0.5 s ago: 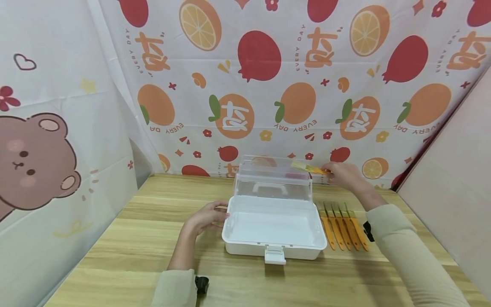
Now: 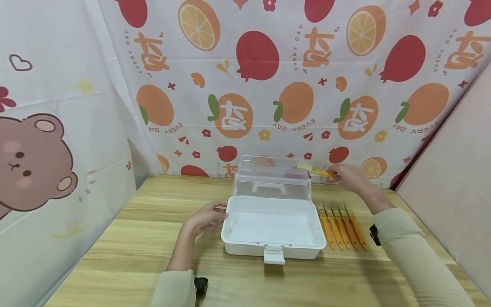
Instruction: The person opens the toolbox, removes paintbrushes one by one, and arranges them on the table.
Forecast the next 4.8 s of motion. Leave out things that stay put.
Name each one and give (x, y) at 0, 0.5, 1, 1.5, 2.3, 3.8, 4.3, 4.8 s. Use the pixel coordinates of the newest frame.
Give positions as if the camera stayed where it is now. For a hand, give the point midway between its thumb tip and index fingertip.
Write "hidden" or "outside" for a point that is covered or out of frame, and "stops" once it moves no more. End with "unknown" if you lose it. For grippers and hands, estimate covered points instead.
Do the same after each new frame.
wide orange-handled paintbrush: (320, 171) (328, 173) (336, 179) (344, 190) (351, 198) (369, 231) (368, 232) hidden
right hand: (318, 178) (326, 179) (335, 186) (343, 198) (349, 206) (357, 232) (355, 235) unknown

